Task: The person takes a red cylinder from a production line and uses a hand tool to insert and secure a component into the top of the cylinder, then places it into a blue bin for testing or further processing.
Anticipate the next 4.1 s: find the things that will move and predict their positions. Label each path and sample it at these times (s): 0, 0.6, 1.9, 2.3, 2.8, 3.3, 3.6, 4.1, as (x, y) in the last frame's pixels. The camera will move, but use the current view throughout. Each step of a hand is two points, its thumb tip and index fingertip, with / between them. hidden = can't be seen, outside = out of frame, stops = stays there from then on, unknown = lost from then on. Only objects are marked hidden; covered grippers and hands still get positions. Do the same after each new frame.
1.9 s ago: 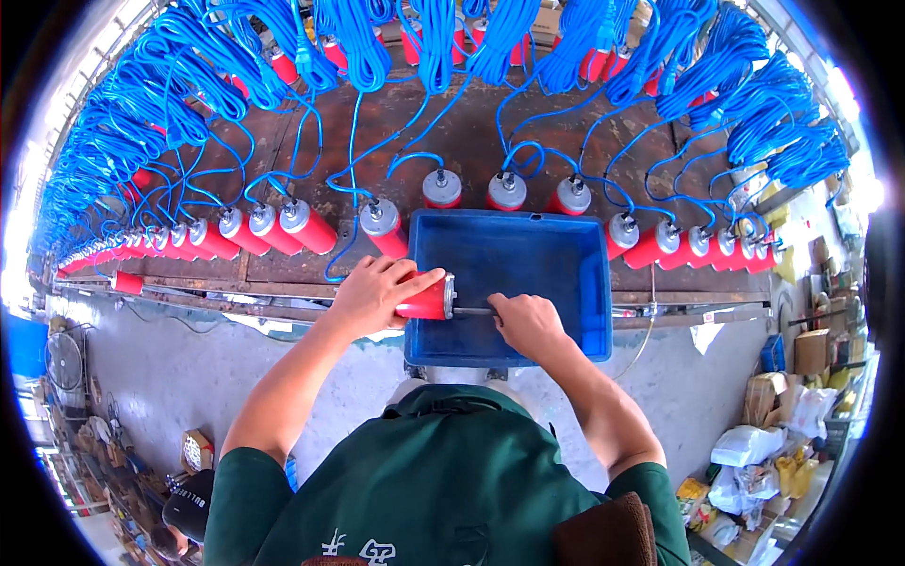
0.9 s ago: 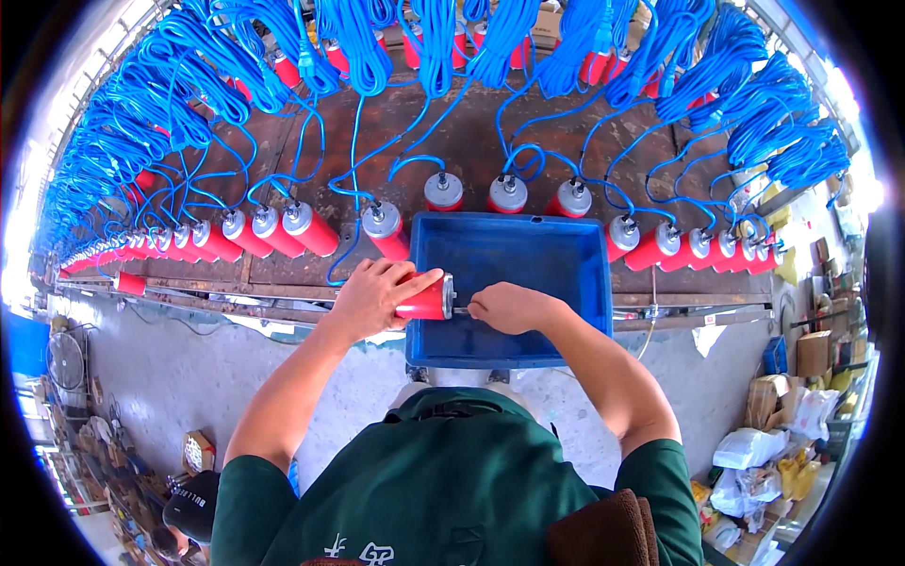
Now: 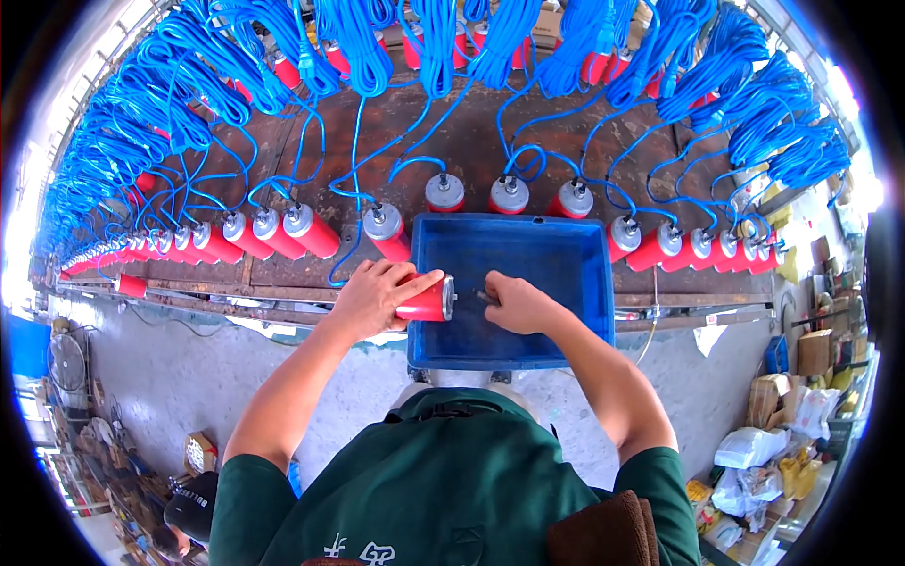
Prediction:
red cylinder with grey cap and blue cord: (414, 297) (412, 296) (357, 231) (352, 230) stops
red cylinder with grey cap and blue cord: (387, 232) (387, 232) (387, 232) (387, 232) (394, 232) (377, 248) (395, 286) (398, 305)
metal T-handle rod tool: (488, 297) (468, 302) (539, 341) (540, 336) (541, 328) (531, 329) (515, 327) (495, 326)
left hand: (404, 321)/(439, 272) (390, 310)/(339, 285) (372, 228)/(334, 203) (364, 233)/(327, 204) (412, 235)/(381, 204) (394, 261)/(363, 223) (365, 275)/(351, 260) (353, 284)/(369, 288)
right hand: (482, 311)/(489, 292) (436, 313)/(452, 286) (516, 333)/(523, 319) (522, 340)/(527, 338) (535, 340)/(531, 329) (537, 351)/(541, 338) (530, 340)/(528, 328) (519, 328)/(507, 322)

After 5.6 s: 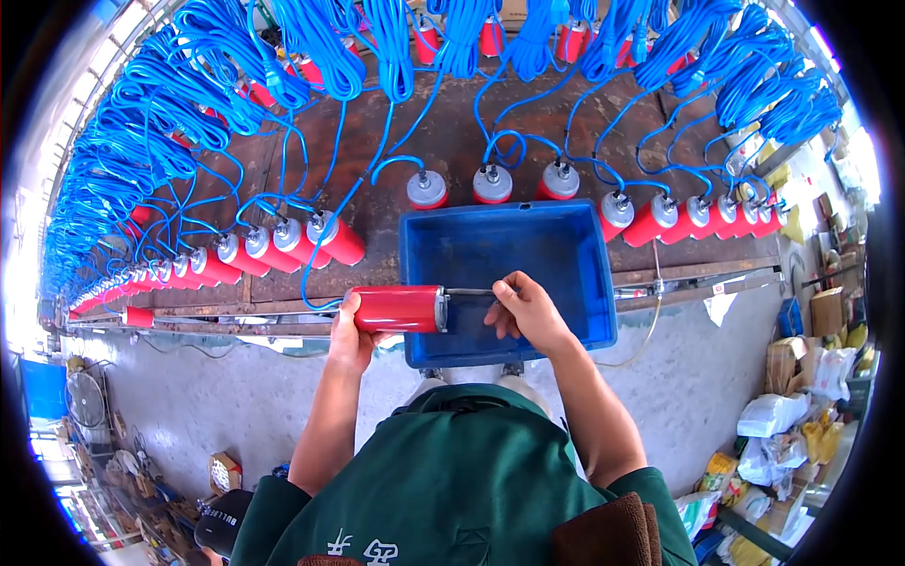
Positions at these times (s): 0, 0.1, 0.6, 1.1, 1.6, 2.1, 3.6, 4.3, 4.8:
right hand: (499, 283)/(496, 291) (505, 283)/(498, 295) (508, 278)/(508, 307) (511, 276)/(507, 307) (506, 282)/(507, 312) (503, 286)/(506, 279) (498, 295)/(496, 269) (486, 281)/(490, 281) (587, 251)/(590, 245)

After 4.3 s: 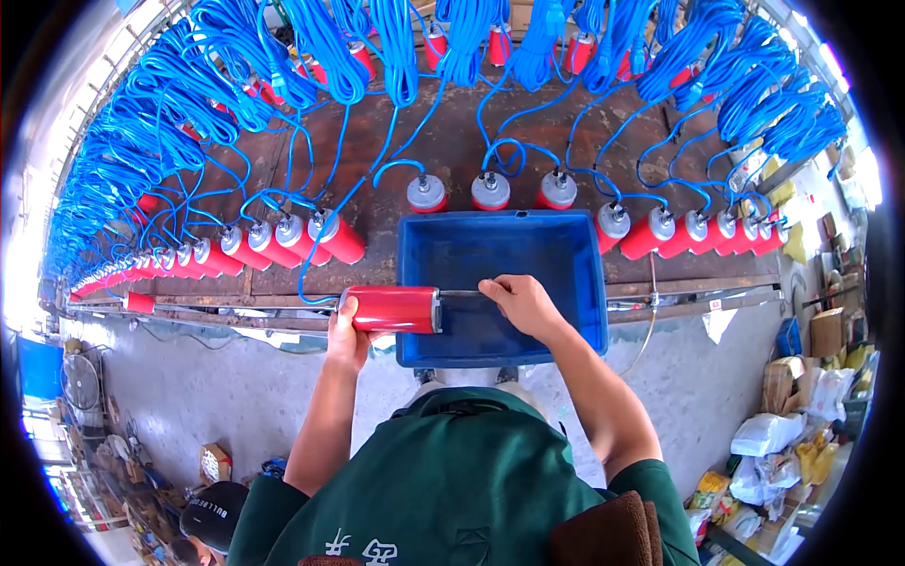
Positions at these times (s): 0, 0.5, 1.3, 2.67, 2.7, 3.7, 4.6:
red cylinder with grey cap and blue cord: (390, 308) (387, 307) (388, 307) (393, 304) (393, 304) (490, 284) (494, 289)
metal T-handle rod tool: (470, 293) (459, 293) (458, 291) (474, 285) (475, 285) hidden (554, 275)
metal air nozzle with hose: (635, 304) (635, 304) (662, 300) (516, 322) (517, 322) (664, 286) (653, 271)
left hand: (349, 291)/(368, 290) (338, 294)/(358, 290) (339, 294)/(357, 289) (352, 289)/(369, 289) (352, 289)/(369, 289) (470, 271)/(448, 260) (472, 323)/(461, 301)
right hand: (480, 285)/(486, 286) (583, 261)/(587, 255) (654, 300)/(650, 288) (517, 270)/(503, 278) (517, 270)/(503, 278) (658, 294)/(660, 295) (647, 300)/(656, 279)

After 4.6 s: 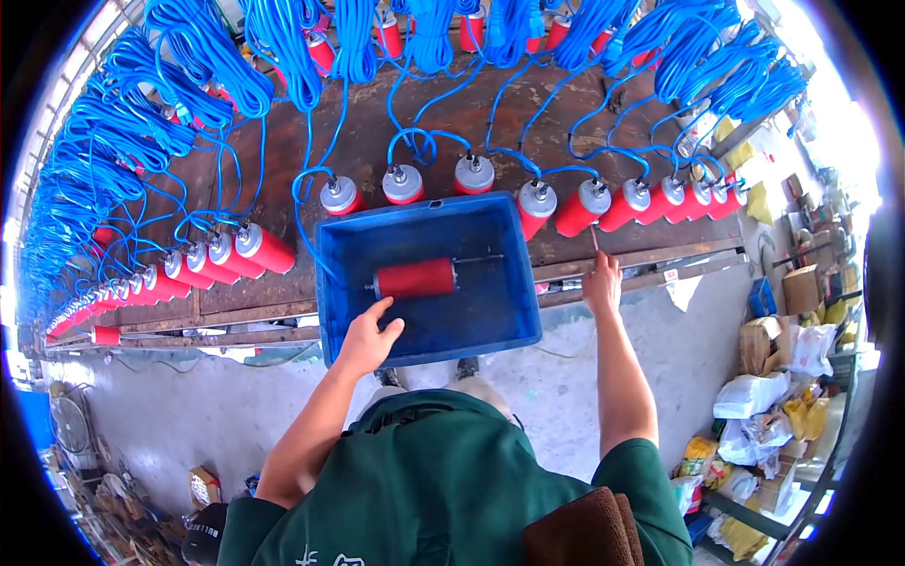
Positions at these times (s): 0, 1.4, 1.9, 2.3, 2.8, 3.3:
metal air nozzle with hose: (595, 246) (574, 277) stops
left hand: (400, 321)/(389, 300) (395, 334)/(394, 332) stops
right hand: (593, 276)/(600, 253) (524, 300)/(534, 275) stops

